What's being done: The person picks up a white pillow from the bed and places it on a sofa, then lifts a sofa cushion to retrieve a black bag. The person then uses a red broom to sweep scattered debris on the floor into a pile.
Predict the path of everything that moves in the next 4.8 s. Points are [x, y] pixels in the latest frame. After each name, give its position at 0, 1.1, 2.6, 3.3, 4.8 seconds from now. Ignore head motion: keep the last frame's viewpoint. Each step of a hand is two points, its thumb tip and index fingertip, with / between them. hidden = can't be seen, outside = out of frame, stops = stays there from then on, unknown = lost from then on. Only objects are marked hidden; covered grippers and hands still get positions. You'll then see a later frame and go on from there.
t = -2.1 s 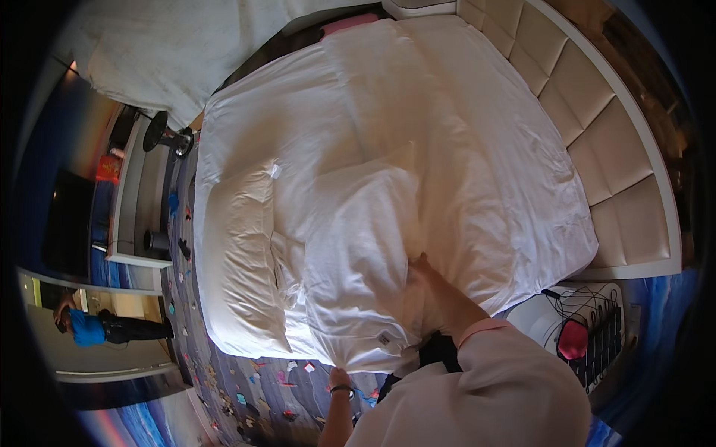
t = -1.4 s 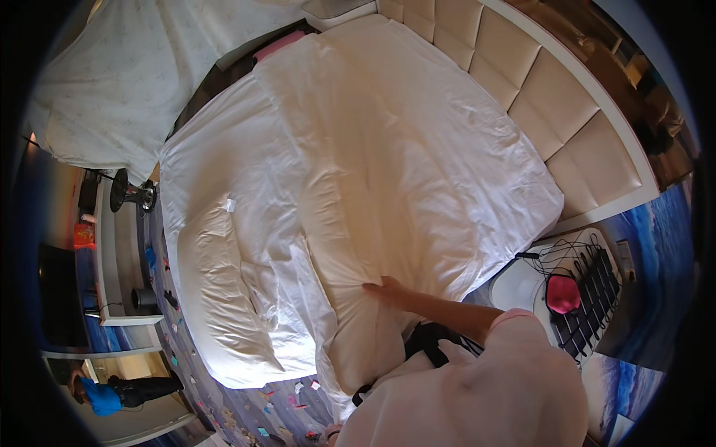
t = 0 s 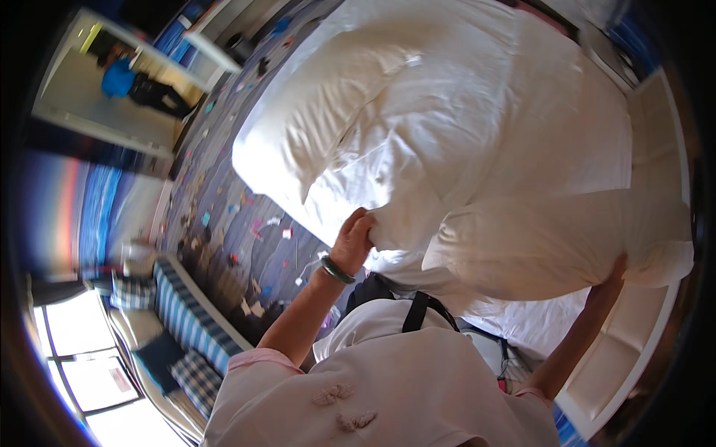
white bed pillow: [548, 246] [403, 222] [148, 305] [118, 332] [155, 350]
crumpled white pillowcase: [389, 240] [325, 306] [217, 357] [173, 356] [194, 363]
left hand: [369, 217]/[373, 219] [282, 334]/[284, 338] [180, 380]/[179, 375] [136, 351]/[137, 351] [233, 361]/[240, 357]
right hand: [623, 254]/[615, 247] [465, 179]/[463, 165] [145, 266]/[153, 263] [113, 307]/[118, 304] [200, 351]/[204, 349]

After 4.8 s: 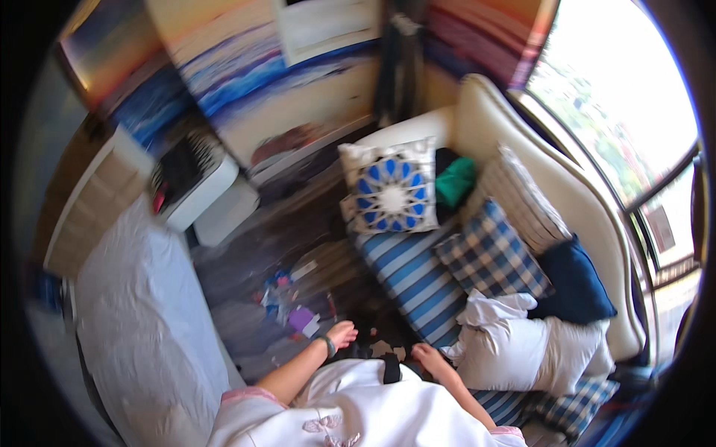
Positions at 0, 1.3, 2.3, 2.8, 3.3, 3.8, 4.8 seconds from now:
cushion with blue flower pattern: [392, 190] [392, 190] [386, 181] [433, 201] [435, 197] [431, 210] [438, 195]
left hand: [353, 322]/[353, 321] [299, 321]/[302, 324] [278, 274]/[279, 275] [350, 216]/[351, 218] [319, 250]/[318, 252] [357, 216]/[356, 216] [436, 179]/[420, 178]
right hand: [416, 346]/[413, 345] [373, 250]/[376, 254] [364, 167]/[365, 157] [459, 161]/[461, 160] [462, 156]/[470, 159] [454, 170]/[471, 176] [478, 176]/[490, 181]

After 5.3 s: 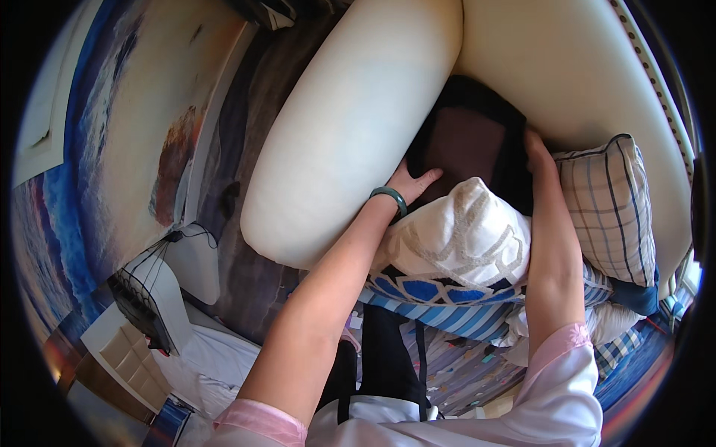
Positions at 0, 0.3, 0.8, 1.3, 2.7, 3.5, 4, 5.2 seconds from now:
black and brown fabric bundle: [468, 145] [465, 147] [461, 178] [538, 224] [456, 216] [450, 214] [450, 243] hidden
left hand: [439, 170]/[402, 147] [422, 151]/[400, 154] [426, 184]/[418, 187] [538, 246]/[510, 212] [432, 230]/[428, 239] [441, 230]/[434, 240] [463, 294]/[456, 279] [289, 395]/[291, 390]
right hand: [524, 118]/[520, 123] [513, 115]/[502, 124] [509, 140]/[498, 145] [631, 218]/[618, 171] [486, 127]/[500, 120] [470, 161]/[479, 155] [539, 215]/[531, 208] [201, 281]/[202, 265]

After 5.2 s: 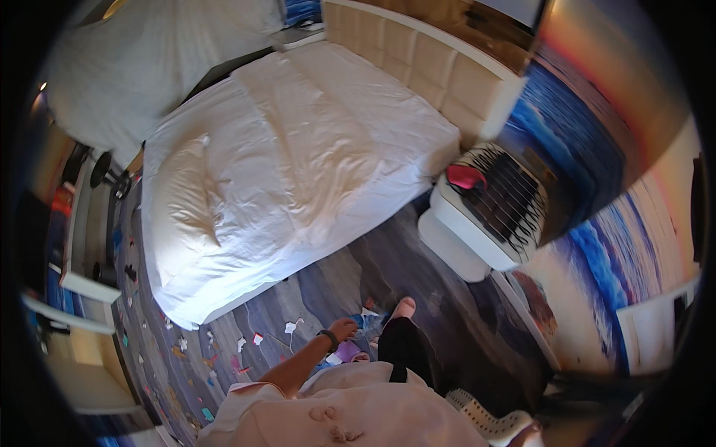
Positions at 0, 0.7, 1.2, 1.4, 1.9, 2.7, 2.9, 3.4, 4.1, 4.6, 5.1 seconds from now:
white duvet: [268, 179] [268, 179] [268, 179] [268, 179] [269, 168] [269, 155] [291, 128] [283, 152] [260, 166] stops
left hand: [354, 325]/[356, 326] [320, 291]/[320, 295] [310, 259]/[312, 265] [309, 247]/[309, 255] [316, 227]/[299, 236] [362, 160]/[359, 168] [427, 103]/[421, 110] [412, 145]/[411, 142] [290, 257]/[294, 259] [265, 288]/[271, 289] [230, 267]/[237, 271]
right hand: [534, 405]/[535, 406] [440, 203]/[442, 201] [372, 236]/[374, 239] [378, 216]/[381, 219] [370, 206]/[374, 208] [392, 188]/[395, 193] [386, 178]/[380, 178] [390, 175]/[388, 177] [340, 203]/[345, 205] [278, 231]/[281, 233] [223, 198]/[233, 203]

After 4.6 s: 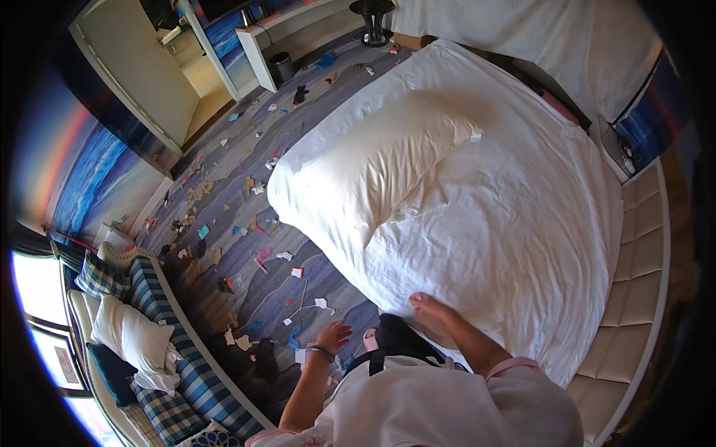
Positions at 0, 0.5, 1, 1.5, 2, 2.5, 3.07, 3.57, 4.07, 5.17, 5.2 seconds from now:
white bed pillow: [392, 156] [392, 156] [382, 162] [380, 167] [389, 177] [375, 209] [271, 345] [218, 379] [205, 403] outside outside
folded white pillowcase: [420, 201] [420, 201] [417, 209] hidden hidden hidden hidden [218, 311] [173, 358] outside outside
left hand: [339, 320]/[343, 321] [346, 268]/[347, 271] [363, 210]/[341, 218] [375, 233]/[367, 234] [391, 237]/[393, 249] [369, 308]/[372, 300] [287, 388]/[277, 376] [249, 419]/[234, 412] [253, 433]/[241, 432] outside outside
right hand: [409, 299]/[409, 298] [423, 205]/[423, 213] [409, 190]/[418, 198] [412, 178]/[398, 186] [428, 182]/[415, 190] [417, 208]/[410, 215] [313, 282]/[315, 281] [209, 318]/[221, 321] [175, 369]/[186, 369] outside outside

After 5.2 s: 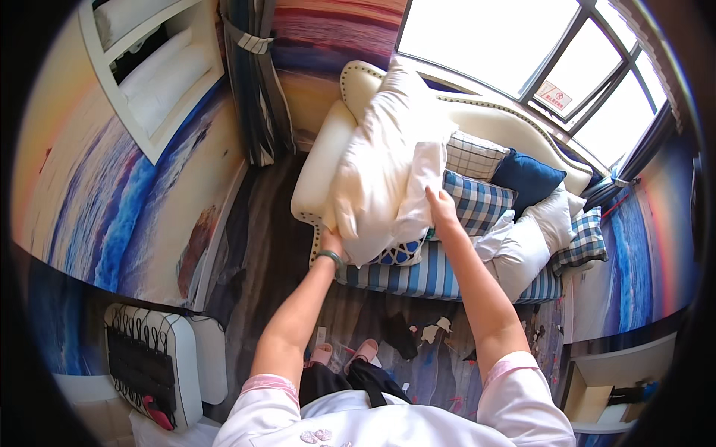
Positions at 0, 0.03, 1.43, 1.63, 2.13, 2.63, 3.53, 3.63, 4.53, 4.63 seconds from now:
white bed pillow: [380, 162] [381, 164] [340, 137] stops
folded white pillowcase: [423, 188] [423, 191] [432, 374] [473, 372] [528, 333] [564, 309] [590, 297] [593, 296] [606, 271] [606, 269]
left hand: [337, 221]/[339, 221] [337, 220]/[339, 218] [432, 348]/[429, 360] [466, 358]/[460, 366] [522, 324]/[521, 325] [571, 301]/[565, 305] [590, 288]/[591, 284] [592, 288]/[594, 285] [606, 266]/[604, 265] [606, 264]/[604, 265]
right hand: [427, 186]/[425, 187] [430, 193]/[428, 194] [437, 349]/[431, 354] [476, 364]/[470, 369] [522, 355]/[517, 353] [566, 335]/[561, 335] [598, 320]/[594, 320] [601, 318]/[597, 319] [612, 261]/[609, 261] [612, 249]/[610, 249]

